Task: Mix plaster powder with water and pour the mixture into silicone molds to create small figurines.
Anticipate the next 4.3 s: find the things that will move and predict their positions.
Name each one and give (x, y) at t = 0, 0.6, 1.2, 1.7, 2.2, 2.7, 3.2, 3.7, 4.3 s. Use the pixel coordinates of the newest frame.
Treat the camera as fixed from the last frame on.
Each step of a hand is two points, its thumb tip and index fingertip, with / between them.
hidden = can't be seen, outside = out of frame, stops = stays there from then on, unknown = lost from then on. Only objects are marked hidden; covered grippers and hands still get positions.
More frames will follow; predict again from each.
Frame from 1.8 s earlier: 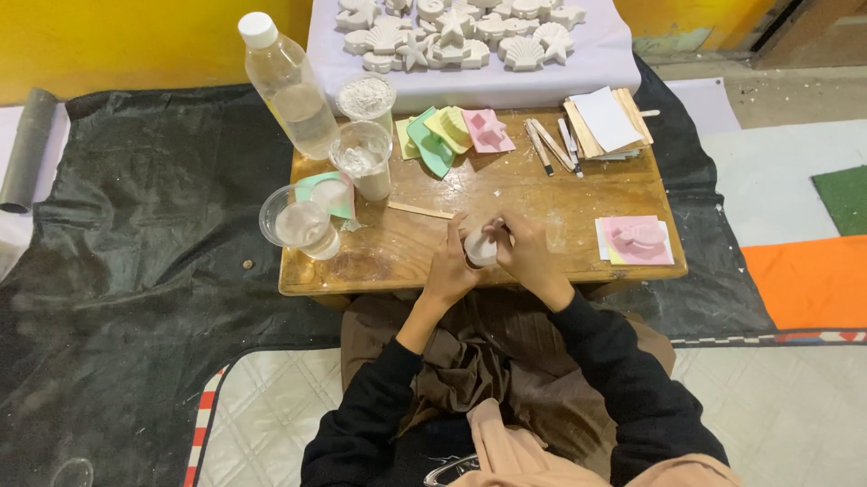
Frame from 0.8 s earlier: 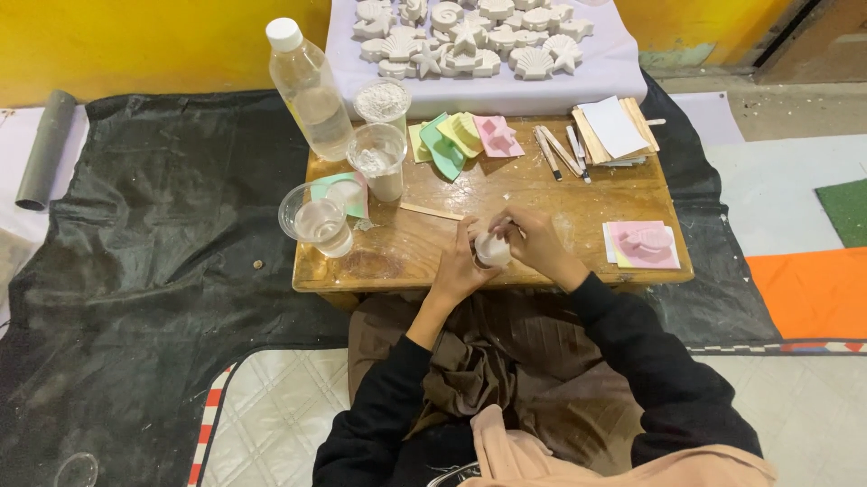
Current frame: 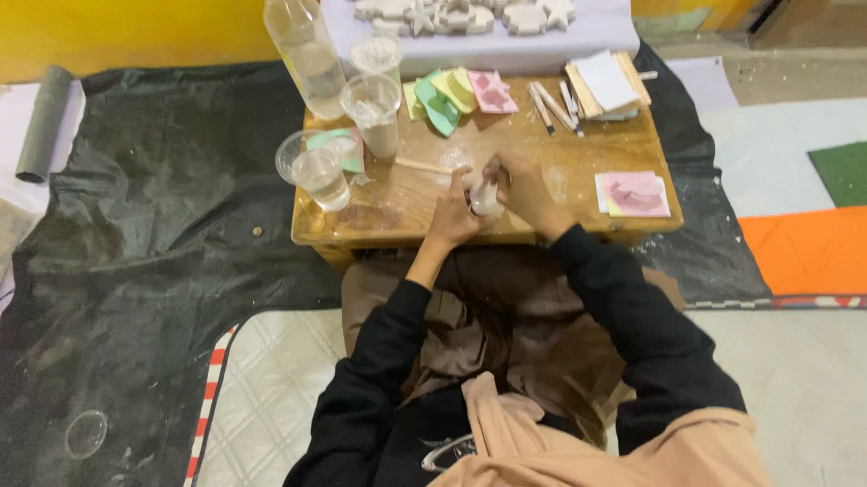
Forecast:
small clear mixing cup: (485, 200) (487, 194) (465, 201) (440, 179) stops
wooden stirring stick: (488, 187) (497, 180) (458, 166) stops
half-full clear cup of plaster powder: (374, 115) (374, 115) (374, 115) (374, 115) (364, 40) (372, 66) (370, 77) (381, 75) (365, 48)
full clear cup of plaster powder: (377, 60) (377, 60) (377, 60) (377, 60) (377, 60) (377, 60) (377, 60) (379, 14) (393, 54)
clear plastic spoon: hidden hidden hidden hidden (394, 96) (419, 97) (437, 97) (433, 95) (447, 116)
left hand: (499, 217)/(473, 168) (500, 215)/(470, 163) (479, 220)/(452, 172) (442, 189)/(392, 145) (419, 156)/(367, 125) (408, 128)/(354, 108) (413, 121)/(360, 103) (418, 116)/(370, 99) (418, 96)/(350, 79)
right hand: (495, 165)/(492, 178) (500, 161)/(498, 167) (488, 164)/(500, 149) (400, 116)/(397, 81) (404, 85)/(401, 89) (461, 35)/(457, 50) (431, 57)/(425, 62) (409, 65)/(415, 74) (423, 80)/(426, 88)

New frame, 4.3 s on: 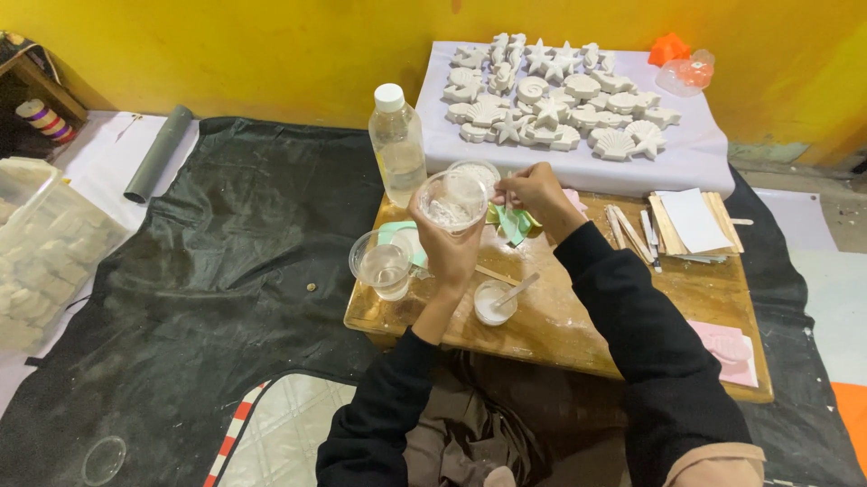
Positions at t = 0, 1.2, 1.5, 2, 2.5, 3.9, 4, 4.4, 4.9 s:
half-full clear cup of plaster powder: (451, 204) (459, 178) (453, 173) (470, 174) stops
full clear cup of plaster powder: (475, 183) (512, 231) (512, 231) (512, 231) (508, 216) (472, 264) stops
clear plastic spoon: (515, 223) (520, 190) (513, 191) (595, 238) (577, 259) (505, 259) (505, 259) (505, 252) (547, 278)
left hand: (490, 209)/(425, 183) (483, 184)/(439, 157) (476, 178)/(433, 154) (494, 253)/(477, 208) (532, 237)/(498, 188) (504, 288)/(451, 236) (503, 287)/(450, 236) (502, 287)/(449, 239) (502, 280)/(447, 238)
right hand: (496, 184)/(498, 192) (497, 156)/(495, 164) (481, 150)/(485, 159) (561, 179)/(555, 187) (546, 197)/(538, 205) (574, 228)/(556, 237) (578, 224)/(557, 236) (592, 220)/(571, 233) (624, 257)/(604, 269)

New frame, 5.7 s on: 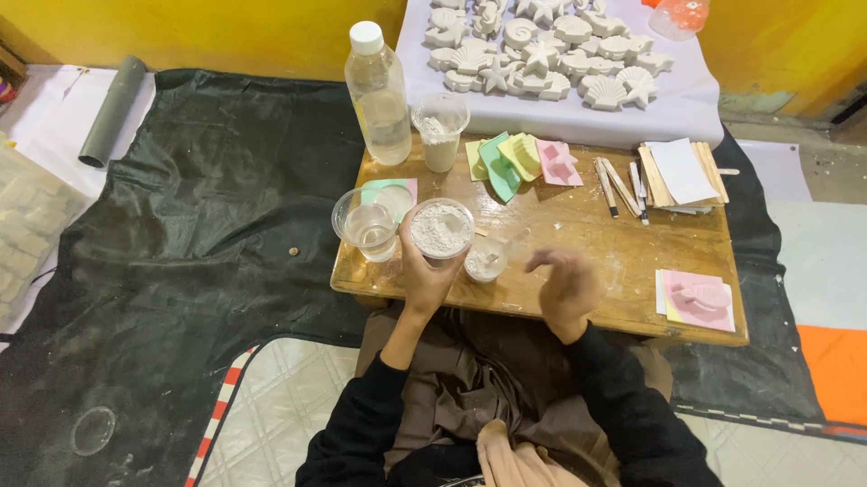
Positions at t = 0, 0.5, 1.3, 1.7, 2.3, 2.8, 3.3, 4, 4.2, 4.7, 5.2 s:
clear plastic spoon: (508, 258) (467, 231) (500, 215) (509, 252) (502, 235) (462, 218) (474, 210) (490, 204) (501, 210) (500, 267) (472, 216)
right hand: (551, 254)/(546, 255) (479, 243)/(476, 239) (579, 204)/(562, 213) (569, 249)/(553, 257) (566, 237)/(545, 230) (479, 204)/(471, 209) (545, 180)/(526, 193) (559, 183)/(538, 197) (584, 190)/(569, 207) (516, 274)/(518, 275) (502, 209)/(493, 216)

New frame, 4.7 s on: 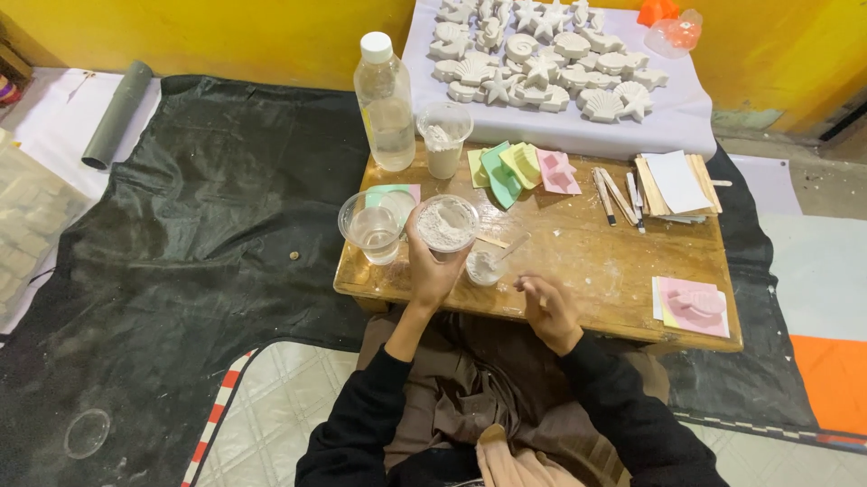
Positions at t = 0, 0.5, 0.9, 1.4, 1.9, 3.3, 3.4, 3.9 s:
small clear mixing cup: (485, 266) (485, 266) (485, 266) (485, 266) (485, 266) (490, 276) (491, 275) (497, 280)
wooden stirring stick: (508, 252) (508, 252) (508, 252) (508, 252) (508, 252) (505, 274) (505, 272) (516, 275)
full clear cup of plaster powder: (446, 226) (447, 226) (452, 194) (449, 182) (453, 178) (447, 187) stops
clear plastic spoon: (501, 272) (476, 221) hidden hidden hidden hidden hidden hidden
flat wooden craft stick: (492, 241) (492, 241) (492, 241) (482, 238) (613, 192) stops
left hand: (477, 242)/(420, 202) (477, 244)/(422, 203) (489, 205)/(430, 169) (479, 192)/(425, 159) (479, 189)/(425, 156) (507, 301)/(487, 262) (509, 302)/(489, 262) (510, 306)/(500, 265)
right hand: (517, 279)/(519, 280) (505, 215)/(496, 221) (513, 190)/(518, 159) (505, 255)/(510, 246) (612, 212)/(617, 210) (505, 266)/(495, 264) (511, 263)/(500, 261) (520, 264)/(505, 268)

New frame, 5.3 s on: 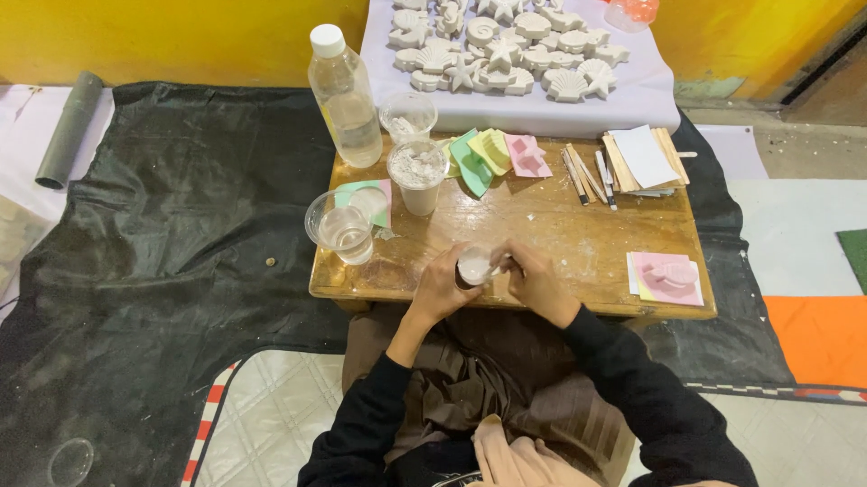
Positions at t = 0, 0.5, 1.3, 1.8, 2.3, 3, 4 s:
right hand: (505, 253)/(495, 266) (487, 253)/(475, 262) (514, 231)/(505, 245) (485, 248)/(478, 251) (489, 261)/(486, 269) (489, 252)/(478, 262) (512, 246)/(501, 260)

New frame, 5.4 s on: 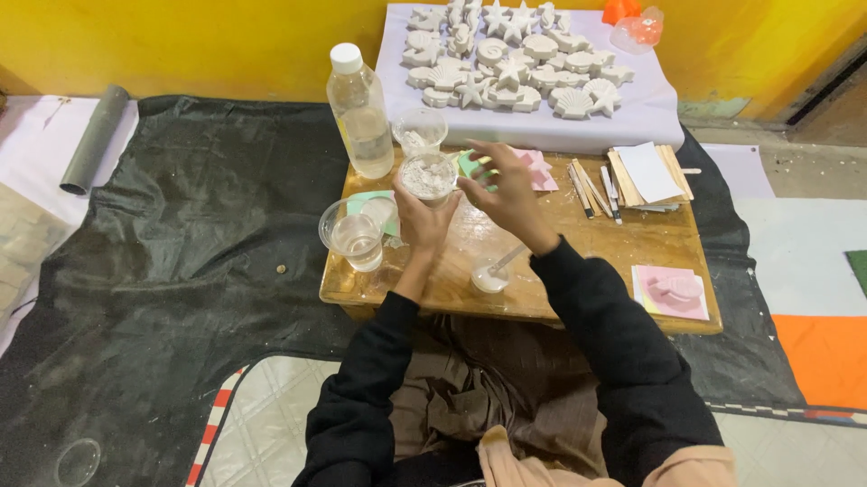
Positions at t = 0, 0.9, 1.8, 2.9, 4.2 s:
full clear cup of plaster powder: (428, 180) (463, 226) (463, 231) (441, 220) (433, 184)
clear plastic spoon: hidden (484, 226) (494, 220) (518, 281) hidden
left hand: (459, 195)/(402, 169) (481, 250)/(454, 199) (481, 257)/(452, 204) (461, 239)/(425, 191) (458, 202)/(404, 167)
right hand: (457, 182)/(469, 142) (501, 211)/(498, 216) (549, 191)/(546, 206) (554, 272)/(547, 277) (519, 257)/(516, 248)

